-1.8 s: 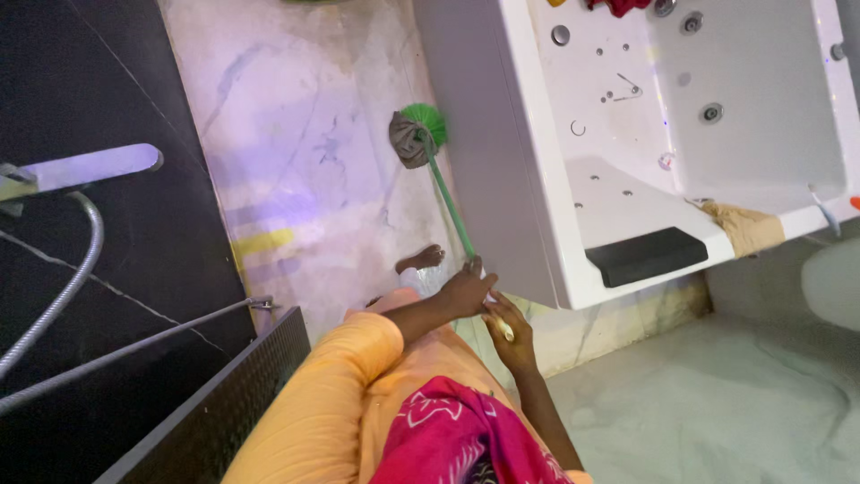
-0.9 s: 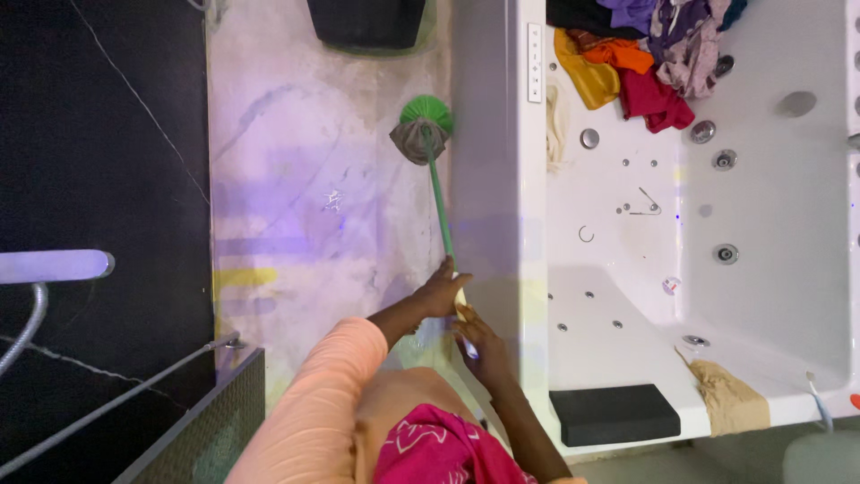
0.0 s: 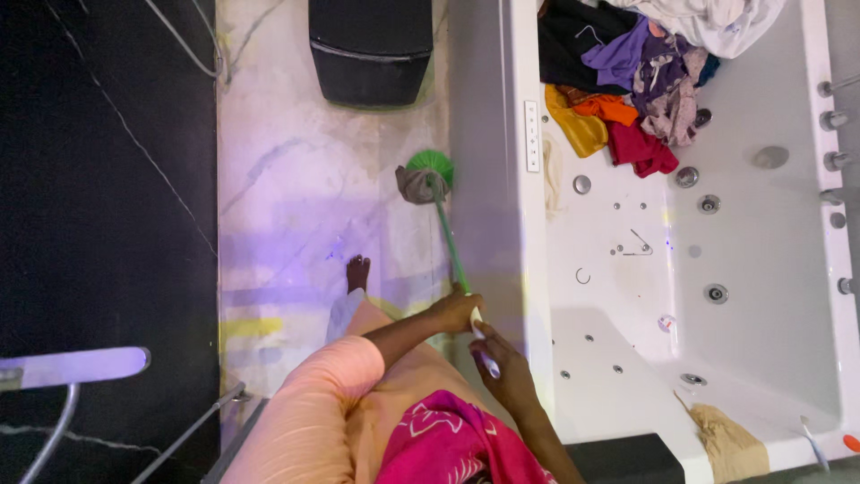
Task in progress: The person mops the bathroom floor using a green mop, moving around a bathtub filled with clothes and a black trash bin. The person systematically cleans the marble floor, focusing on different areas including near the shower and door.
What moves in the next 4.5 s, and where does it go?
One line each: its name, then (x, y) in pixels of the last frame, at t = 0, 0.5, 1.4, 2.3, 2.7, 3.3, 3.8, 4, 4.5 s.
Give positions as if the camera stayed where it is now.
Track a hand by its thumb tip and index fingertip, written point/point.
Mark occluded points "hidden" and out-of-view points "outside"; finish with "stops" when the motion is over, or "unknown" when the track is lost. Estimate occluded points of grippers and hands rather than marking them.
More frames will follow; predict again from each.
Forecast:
green mop with grey cloth: (447, 235) (436, 156) (453, 71) (465, 26) outside outside (441, 79) (442, 158) (439, 345)
left hand: (477, 331)/(481, 308) (459, 241)/(462, 219) (470, 159)/(472, 136) (481, 120)/(481, 98) (478, 64)/(477, 52) (426, 63)/(442, 36) (408, 151)/(421, 141) (404, 237)/(416, 223) (389, 436)/(402, 420)
right hand: (477, 358)/(476, 349) (447, 254)/(445, 247) (471, 153)/(470, 144) (492, 96)/(491, 86) (486, 30)/(490, 25) (428, 11)/(432, 10) (412, 126)/(417, 130) (414, 218)/(416, 218) (417, 455)/(409, 460)

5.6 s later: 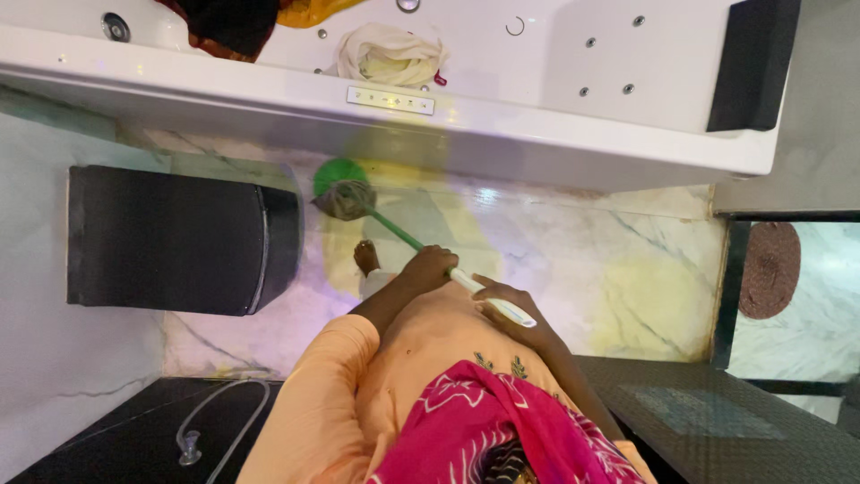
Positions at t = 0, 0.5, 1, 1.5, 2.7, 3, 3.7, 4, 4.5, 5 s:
green mop with grey cloth: (406, 238) (446, 254) (593, 287) (612, 351) (667, 340) (682, 348) (741, 352) (755, 353) (769, 360) (793, 360)
left hand: (453, 276)/(450, 270) (478, 295)/(488, 294) (574, 343)/(591, 329) (580, 402)/(585, 390) (594, 373)/(605, 373) (611, 383)/(630, 391) (679, 400)/(681, 401) (690, 397)/(697, 403) (697, 393)/(701, 395) (703, 378)/(711, 384)
right hand: (484, 311)/(478, 297) (518, 347)/(516, 324) (592, 380)/(607, 369) (650, 453)/(641, 453) (632, 377)/(634, 392) (669, 393)/(666, 407) (729, 400)/(718, 410) (741, 394)/(730, 402) (761, 392)/(753, 399) (794, 378)/(784, 385)

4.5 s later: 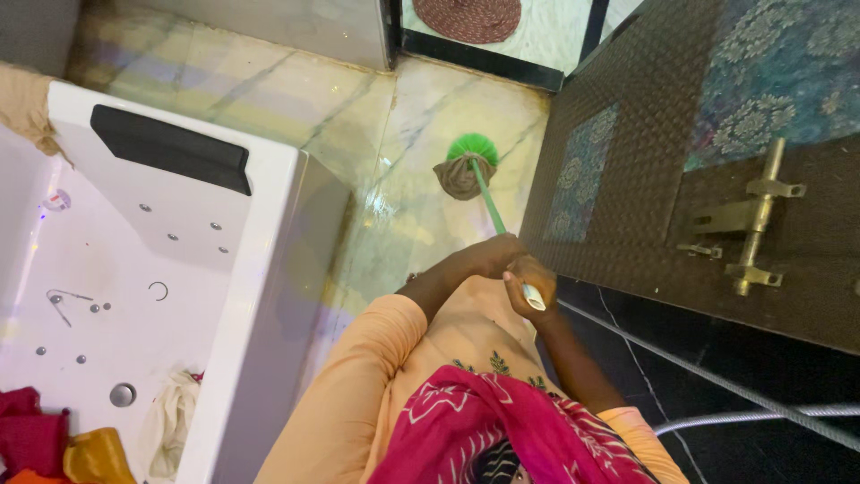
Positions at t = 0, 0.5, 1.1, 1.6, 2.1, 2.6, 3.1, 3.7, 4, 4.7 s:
green mop with grey cloth: (492, 211) (501, 175) (520, 148) (540, 142) (544, 88) (514, 117) (481, 265) (453, 299) (454, 191) (491, 327)
left hand: (521, 278)/(526, 270) (512, 254)/(521, 244) (551, 209)/(564, 201) (534, 219)/(547, 216) (499, 154)/(510, 157) (469, 188)/(490, 171) (436, 326)/(448, 317) (391, 341)/(397, 340) (399, 251)/(405, 251) (430, 347)/(438, 351)
right hand: (508, 271)/(514, 283) (497, 235)/(504, 245) (551, 179)/(550, 184) (542, 193)/(546, 196) (498, 117)/(505, 122) (458, 143)/(460, 149) (443, 325)/(430, 327) (386, 337)/(385, 335) (390, 263)/(395, 259) (418, 325)/(424, 331)

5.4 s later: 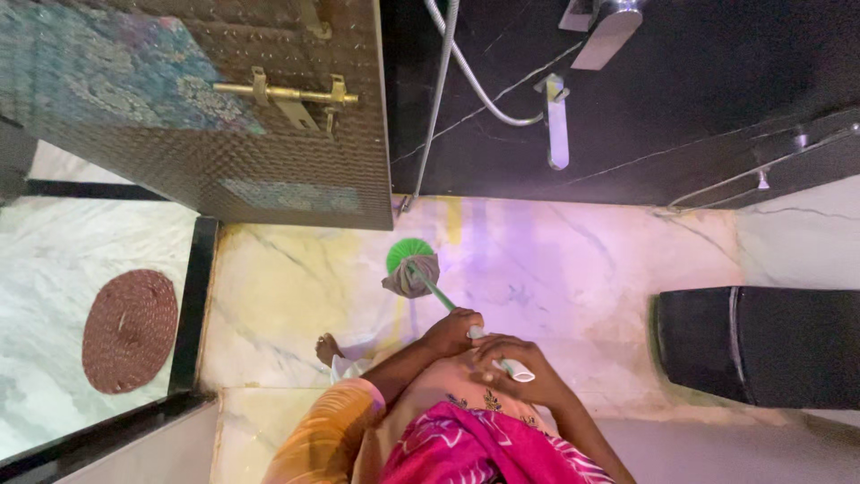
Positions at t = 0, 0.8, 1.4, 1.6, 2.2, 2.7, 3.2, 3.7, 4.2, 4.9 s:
green mop with grey cloth: (445, 300) (470, 305) (494, 283) (504, 263) (483, 235) (464, 258) (465, 279) (449, 250) (457, 273) (464, 253)
left hand: (477, 343)/(479, 330) (495, 331)/(496, 326) (523, 359)/(535, 360) (651, 448)/(630, 453) (675, 448)/(686, 444) (613, 276)/(624, 236) (515, 312)/(524, 302) (486, 289)/(494, 285) (495, 311)/(508, 305) (513, 297)/(496, 273)
right hand: (486, 373)/(486, 364) (556, 372)/(541, 364) (578, 284)/(578, 300) (596, 236)/(597, 258) (557, 175)/(567, 190) (573, 212)/(574, 224) (520, 318)/(532, 327) (484, 312)/(493, 317) (497, 325)/(509, 334) (506, 314)/(517, 323)

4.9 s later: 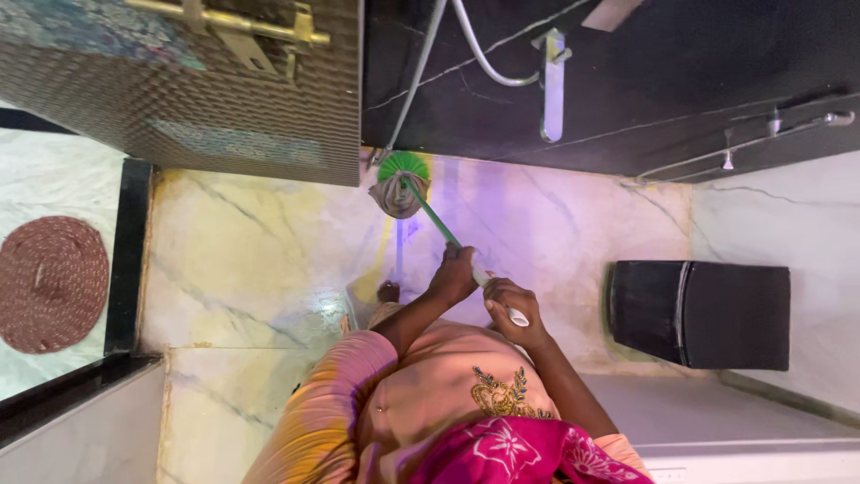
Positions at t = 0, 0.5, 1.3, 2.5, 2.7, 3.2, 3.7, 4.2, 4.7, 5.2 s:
green mop with grey cloth: (442, 229) (506, 231) (692, 248) (525, 294) (587, 301) (622, 318) (548, 336) (606, 311) (587, 319) (552, 273)
left hand: (489, 274)/(473, 247) (537, 273)/(516, 245) (688, 293)/(691, 288) (564, 333)/(558, 323) (625, 353)/(622, 337) (650, 375)/(648, 362) (580, 364)/(574, 359) (622, 352)/(624, 342) (600, 356)/(600, 351) (573, 304)/(559, 298)
right hand: (487, 302)/(497, 311) (567, 294)/(571, 306) (741, 315)/(741, 312) (641, 377)/(632, 366) (701, 398)/(690, 388) (726, 413)/(719, 407) (663, 419)/(655, 409) (696, 386)/(695, 390) (672, 416)/(662, 406) (600, 367)/(599, 359)

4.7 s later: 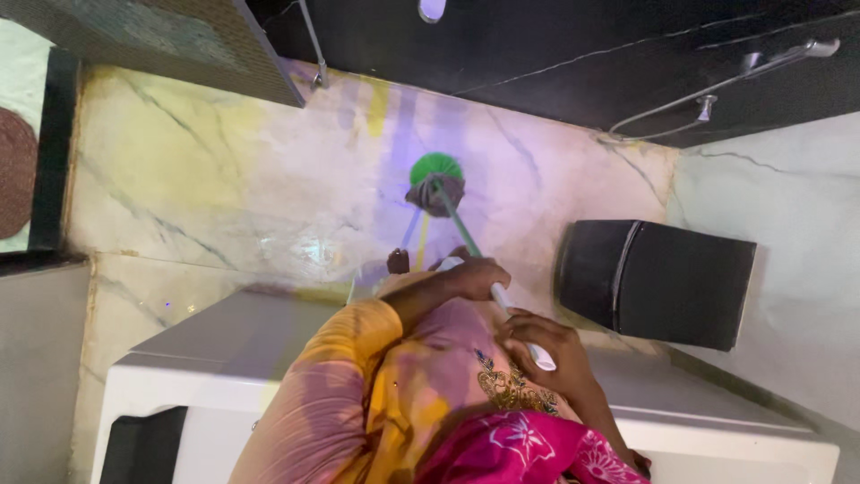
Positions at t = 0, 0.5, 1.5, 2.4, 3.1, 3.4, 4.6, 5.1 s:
green mop with grey cloth: (472, 246) (438, 189) (410, 232) (413, 211) (416, 208) (419, 189) (513, 186) (576, 205)
left hand: (497, 295)/(498, 290) (475, 236)/(463, 228) (459, 268)/(453, 258) (453, 265)/(454, 254) (460, 256)/(460, 251) (451, 247)/(452, 240) (515, 246)/(517, 236) (586, 249)/(597, 239)
right hand: (512, 347)/(504, 336) (451, 289)/(451, 279) (448, 340)/(442, 330) (434, 304)/(457, 294) (429, 282)/(448, 282) (427, 274)/(441, 275) (507, 255)/(518, 263) (597, 251)/(605, 256)

